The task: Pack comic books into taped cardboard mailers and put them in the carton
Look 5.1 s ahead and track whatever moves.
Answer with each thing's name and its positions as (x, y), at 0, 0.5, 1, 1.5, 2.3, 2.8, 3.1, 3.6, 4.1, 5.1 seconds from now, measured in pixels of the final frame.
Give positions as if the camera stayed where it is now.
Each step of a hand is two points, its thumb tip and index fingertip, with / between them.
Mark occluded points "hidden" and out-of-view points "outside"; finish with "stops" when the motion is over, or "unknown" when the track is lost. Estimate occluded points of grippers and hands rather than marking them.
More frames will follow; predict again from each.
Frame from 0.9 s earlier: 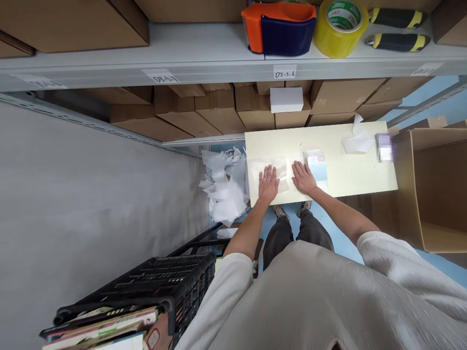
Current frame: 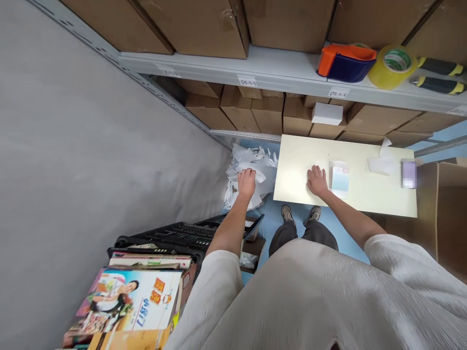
white wrapping sheet: (252, 177) (226, 168) (222, 173) (221, 191) hidden hidden hidden hidden hidden hidden
small pale blue wrapped book: (339, 176) (339, 176) (339, 176) (339, 176) (388, 200) (396, 198) (383, 195) (349, 192) (343, 181) (291, 139)
left hand: (166, 176)/(172, 172) (145, 178)/(150, 173) (148, 185)/(150, 178) (190, 170)/(194, 162) (245, 184)/(248, 178) (245, 178)/(244, 178) (236, 171)/(234, 168) (225, 178)/(221, 171) (225, 180)/(223, 171) (203, 164)/(201, 153)
right hand: (224, 179)/(223, 169) (210, 175)/(209, 166) (217, 173)/(216, 164) (232, 174)/(233, 163) (256, 180)/(258, 174) (258, 174)/(257, 169) (248, 173)/(246, 169) (240, 180)/(238, 176) (234, 180)/(235, 177) (211, 165)/(208, 159)

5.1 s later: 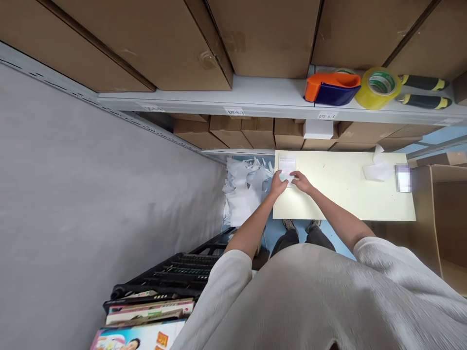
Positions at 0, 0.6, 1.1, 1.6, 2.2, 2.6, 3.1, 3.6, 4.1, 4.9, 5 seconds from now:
small pale blue wrapped book: (287, 169) (293, 171) (316, 190) stops
cardboard mailer with white label: hidden hidden hidden outside outside outside hidden hidden hidden outside (316, 296)
left hand: (201, 179)/(197, 168) (202, 181)/(199, 169) (217, 193)/(213, 182) (203, 223)/(196, 212) outside outside outside outside outside outside outside
right hand: (208, 180)/(205, 173) (215, 179)/(213, 172) (228, 185)/(224, 182) (207, 211)/(203, 208) outside outside outside outside outside (174, 314)/(158, 284) (204, 271)/(189, 247)

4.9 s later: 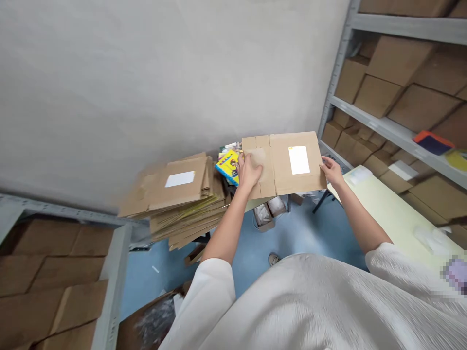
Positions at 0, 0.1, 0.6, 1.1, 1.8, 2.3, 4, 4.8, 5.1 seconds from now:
cardboard mailer with white label: (283, 164) (312, 172) (427, 262) (435, 321) (407, 310) (410, 304) (437, 286) (440, 282) (441, 283)
left hand: (175, 163)/(166, 152) (195, 164)/(189, 152) (265, 183)/(265, 175) (283, 196)/(285, 191) (278, 197)/(278, 192) (282, 197)/(277, 191) (301, 178)/(303, 178) (289, 180)/(303, 174) (285, 185)/(301, 178)
right hand: (234, 162)/(233, 156) (253, 167)/(253, 160) (318, 217)/(318, 212) (326, 245)/(326, 241) (315, 240)/(319, 242) (318, 234)/(320, 236) (337, 209)/(340, 211) (338, 211)/(344, 207) (341, 209)/(339, 209)

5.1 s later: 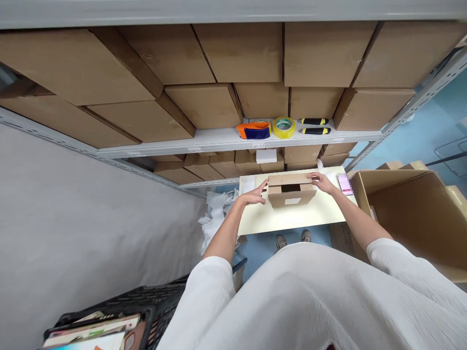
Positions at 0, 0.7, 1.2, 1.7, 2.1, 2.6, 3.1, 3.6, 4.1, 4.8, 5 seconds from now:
cardboard mailer with white label: (291, 190) (289, 188) (281, 180) (272, 173) (278, 180) (283, 190) (285, 193) (281, 190) stops
orange and blue tape dispenser: (255, 130) (255, 130) (255, 130) (245, 115) (253, 130) (287, 172) (292, 178) (291, 179) (289, 180) (287, 180) (286, 176)
left hand: (183, 202)/(186, 177) (190, 184)/(187, 175) (191, 185)/(188, 175) (192, 185)/(189, 175) (191, 185)/(189, 176) (191, 185)/(188, 175) (191, 185)/(188, 176) (193, 174)/(191, 173) (191, 177)/(185, 169) (177, 169)/(166, 164) (173, 175)/(162, 171)
right hand: (226, 179)/(225, 177) (221, 181)/(224, 178) (184, 146)/(181, 138) (177, 138)/(171, 130) (182, 149)/(177, 137) (211, 184)/(207, 172) (209, 191)/(207, 175) (207, 189)/(208, 176) (207, 187)/(207, 178) stops

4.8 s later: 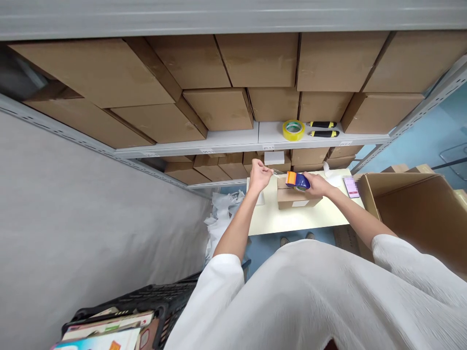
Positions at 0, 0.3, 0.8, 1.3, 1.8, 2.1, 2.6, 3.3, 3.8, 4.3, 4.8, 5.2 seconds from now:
cardboard mailer with white label: (298, 194) (298, 194) (298, 194) (298, 194) (290, 185) (289, 187) (295, 190) (300, 195) (301, 194) (306, 196) stops
orange and blue tape dispenser: (298, 181) (297, 177) (295, 171) (296, 169) (297, 169) (296, 172) (297, 176) (300, 183) (312, 183) (330, 186) (338, 189) (337, 190)
left hand: (187, 170)/(177, 165) (183, 176)/(172, 172) (186, 185)/(177, 184) (189, 184)/(182, 183) (194, 186)/(187, 185) (192, 188)/(190, 184) (204, 200)/(198, 171) (202, 203)/(201, 174) (201, 204)/(201, 175) (199, 204)/(199, 175) (198, 203)/(199, 174) (220, 204)/(219, 176)
right hand: (215, 187)/(216, 178) (214, 185)/(215, 176) (214, 183)/(210, 172) (213, 183)/(210, 172) (214, 183)/(210, 172) (214, 184)/(210, 172) (214, 185)/(211, 174) (217, 186)/(211, 173) (226, 186)/(220, 173) (244, 185)/(238, 173) (252, 185)/(246, 174) (252, 186)/(245, 175)

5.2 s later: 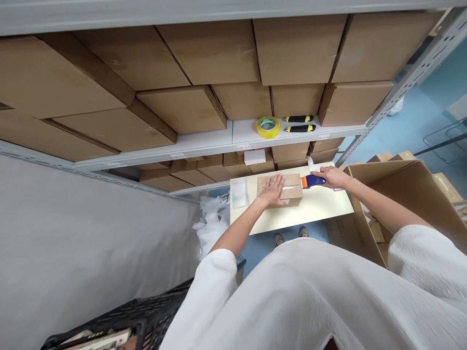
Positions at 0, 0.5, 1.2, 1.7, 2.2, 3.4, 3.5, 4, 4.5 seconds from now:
cardboard mailer with white label: (280, 191) (280, 193) (278, 193) (277, 194) (276, 193) (272, 186) (267, 189) (259, 186) (244, 176)
orange and blue tape dispenser: (313, 180) (312, 184) (315, 186) (317, 187) (306, 185) (315, 167) (314, 161) (266, 126) (231, 111)
left hand: (202, 202)/(201, 174) (199, 199)/(191, 173) (208, 201)/(211, 173) (208, 202)/(210, 174) (208, 202)/(212, 174) (199, 197)/(195, 165) (198, 201)/(196, 169) (196, 207)/(194, 181) (170, 206)/(169, 189)
right hand: (233, 181)/(226, 171) (233, 182)/(226, 172) (234, 184)/(228, 172) (236, 184)/(229, 175) (226, 185)/(221, 177) (236, 170)/(231, 162) (233, 166)/(230, 156) (185, 139)/(180, 125) (160, 136)/(152, 124)

